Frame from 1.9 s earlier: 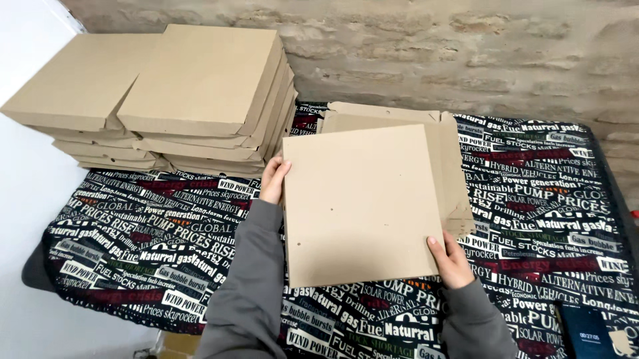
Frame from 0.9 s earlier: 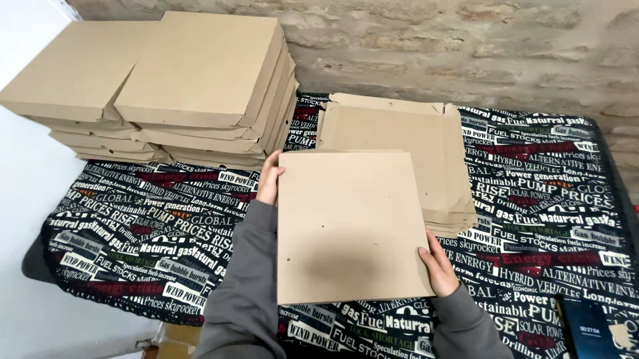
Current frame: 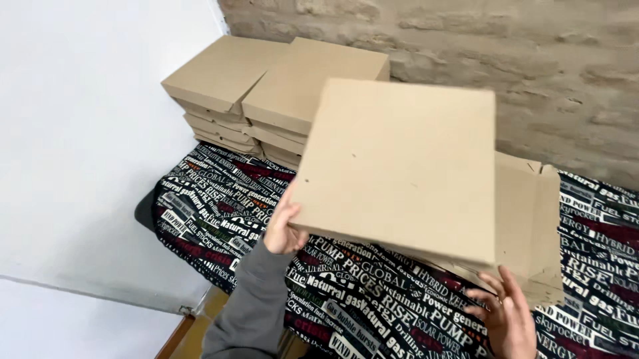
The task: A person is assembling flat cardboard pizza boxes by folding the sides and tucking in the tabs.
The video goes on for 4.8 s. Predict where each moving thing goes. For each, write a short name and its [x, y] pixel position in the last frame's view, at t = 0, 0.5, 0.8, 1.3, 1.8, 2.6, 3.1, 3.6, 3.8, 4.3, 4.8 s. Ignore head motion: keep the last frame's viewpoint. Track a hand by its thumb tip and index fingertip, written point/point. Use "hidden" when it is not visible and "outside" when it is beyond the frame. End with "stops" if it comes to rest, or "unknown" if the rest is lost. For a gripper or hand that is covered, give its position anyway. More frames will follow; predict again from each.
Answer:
closed cardboard pizza box: [399, 170] [200, 79] [206, 60] [242, 66] stops
cardboard pizza box lid: [519, 224] [519, 224] [519, 224] [519, 224] [519, 224] [476, 204] [467, 214] [466, 220] stops
left hand: [301, 204]/[309, 175] [205, 113]/[181, 120] [231, 88]/[195, 96] [242, 82]/[223, 70] [389, 231]/[382, 220] [392, 209]/[385, 212] [391, 250]/[389, 248] [383, 271]/[386, 259] [389, 264]/[388, 261] [388, 257]/[386, 256] [393, 264]/[395, 259]
right hand: [505, 298]/[500, 266] [470, 316]/[471, 296] [466, 313]/[467, 297] [465, 314]/[464, 300] [465, 320]/[465, 304] [462, 318]/[463, 301] [471, 280]/[472, 273] [462, 286]/[466, 285] [456, 288]/[460, 288] [455, 287]/[458, 288] [453, 291]/[464, 277]

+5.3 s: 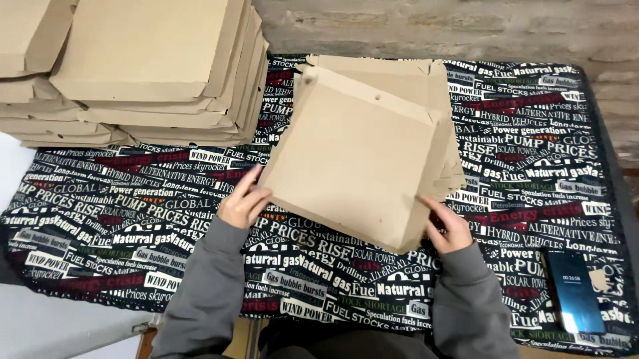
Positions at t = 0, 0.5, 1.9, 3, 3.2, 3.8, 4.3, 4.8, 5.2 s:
cardboard pizza box lid: [351, 160] [347, 164] [348, 184] [358, 228] [356, 225] [358, 225] [359, 222] [358, 229] [359, 231]
left hand: [268, 195]/[269, 194] [354, 271]/[349, 249] [330, 242]/[315, 224] [301, 141]/[300, 136] [297, 138]/[298, 142] [303, 139]/[302, 132] [304, 138]/[302, 127] [308, 156]/[309, 138] [309, 143]/[311, 137]
right hand: [421, 221]/[419, 195] [378, 237]/[376, 226] [392, 235]/[401, 248] [439, 161]/[433, 161] [437, 159]/[426, 155] [441, 159]/[427, 148] [444, 160]/[434, 147] [439, 158]/[424, 148] [443, 156]/[431, 164]

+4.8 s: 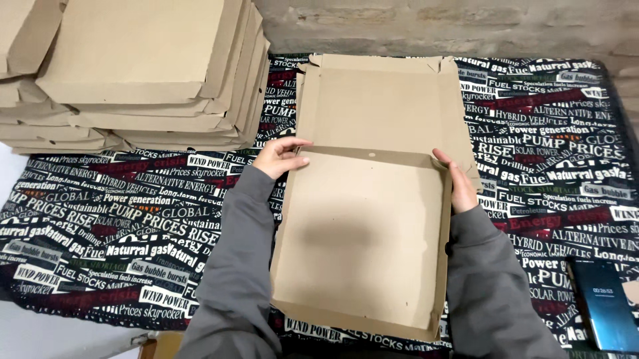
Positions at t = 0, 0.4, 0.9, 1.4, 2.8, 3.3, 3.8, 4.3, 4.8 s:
cardboard pizza box lid: [363, 239] [364, 242] [364, 205] [369, 159] [152, 42] [125, 33] [135, 10] stops
cardboard pizza box base: [381, 115] [381, 115] [381, 115] [381, 115] [381, 115] [381, 115] [381, 115] [384, 137] [411, 136]
left hand: [309, 162]/[310, 143] [310, 148]/[312, 141] [287, 126]/[288, 122] [262, 115]/[263, 114] [147, 110]/[148, 114] [246, 107]/[215, 83] [230, 108]/[149, 85] [284, 156]/[266, 131] [306, 176]/[307, 167]
right hand: [450, 162]/[433, 151] [453, 160]/[440, 168] [486, 158]/[451, 149] [457, 170]/[457, 152] [475, 159]/[445, 148] [444, 166]/[427, 154] [390, 194]/[392, 173] [391, 187]/[390, 180] [403, 178]/[403, 180]

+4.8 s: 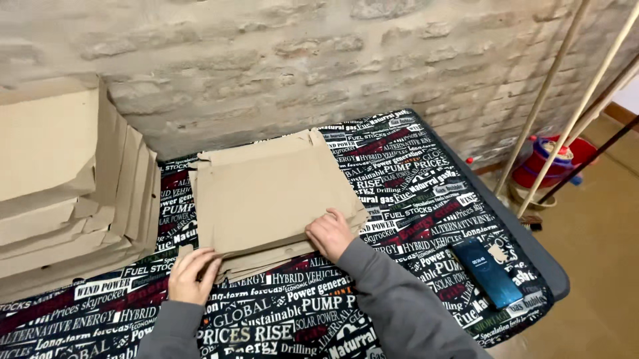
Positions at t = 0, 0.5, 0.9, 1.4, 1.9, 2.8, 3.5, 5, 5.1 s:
cardboard pizza box base: [275, 194] [274, 198] [271, 201] [273, 199] [274, 197] [254, 201] [259, 203] [255, 206] [253, 209]
left hand: [218, 263]/[218, 254] [216, 277]/[216, 271] [224, 267]/[220, 262] [229, 265]/[229, 263] [238, 263]/[231, 252] [196, 256]/[186, 253] [213, 258]/[202, 256] [284, 276]/[272, 265] [266, 274]/[252, 258]
right hand: [307, 233]/[308, 234] [313, 236]/[308, 233] [312, 237]/[308, 233] [316, 238]/[309, 233] [308, 244]/[300, 240] [334, 221]/[322, 214] [337, 217]/[332, 217] [285, 258]/[286, 261] [294, 248]/[302, 258]

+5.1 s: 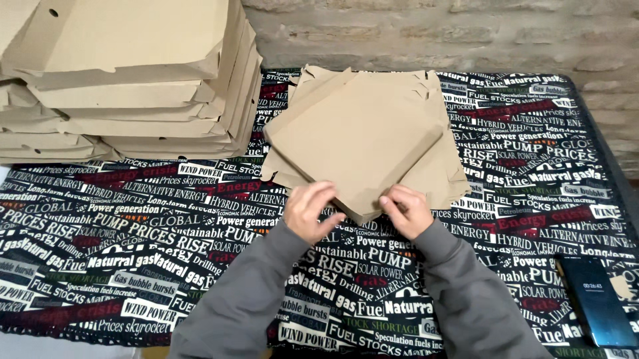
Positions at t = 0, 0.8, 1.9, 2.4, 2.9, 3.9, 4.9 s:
cardboard pizza box base: [355, 146] [349, 175] [336, 207] [351, 253] [359, 255] [362, 251] [358, 253]
left hand: [347, 215]/[336, 194] [278, 183]/[271, 167] [255, 168]/[274, 161] [256, 159]/[273, 167] [275, 167]/[294, 175] [285, 191]/[282, 171] [213, 58]/[218, 53]
right hand: [379, 198]/[383, 211] [416, 181]/[427, 165] [411, 182]/[415, 155] [405, 187]/[407, 156] [419, 191]/[410, 158] [430, 169]/[426, 159] [425, 179]/[417, 170]

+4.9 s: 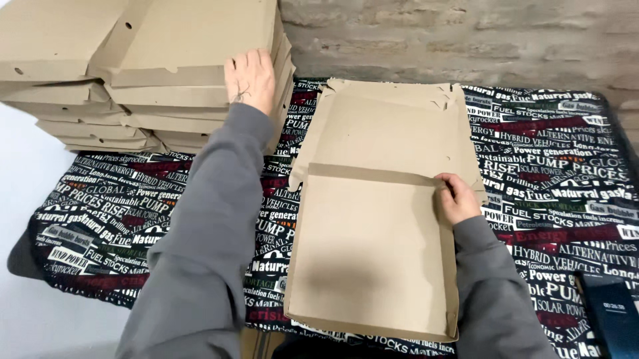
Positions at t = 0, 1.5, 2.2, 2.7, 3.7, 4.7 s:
cardboard pizza box lid: [190, 34] [403, 250] [377, 266] [385, 273] [356, 274] [350, 267]
cardboard pizza box base: [372, 251] hidden [372, 174] [372, 174] [353, 269] [350, 269]
left hand: [255, 66]/[260, 62] [317, 316]/[294, 306] [301, 326]/[292, 309] [302, 332]/[291, 315] [271, 230]/[276, 213] [269, 201]/[269, 191]
right hand: [444, 186]/[436, 178] [480, 301]/[483, 282] [456, 305]/[454, 290] [466, 319]/[458, 296] [441, 305]/[435, 281] [430, 295]/[429, 271]

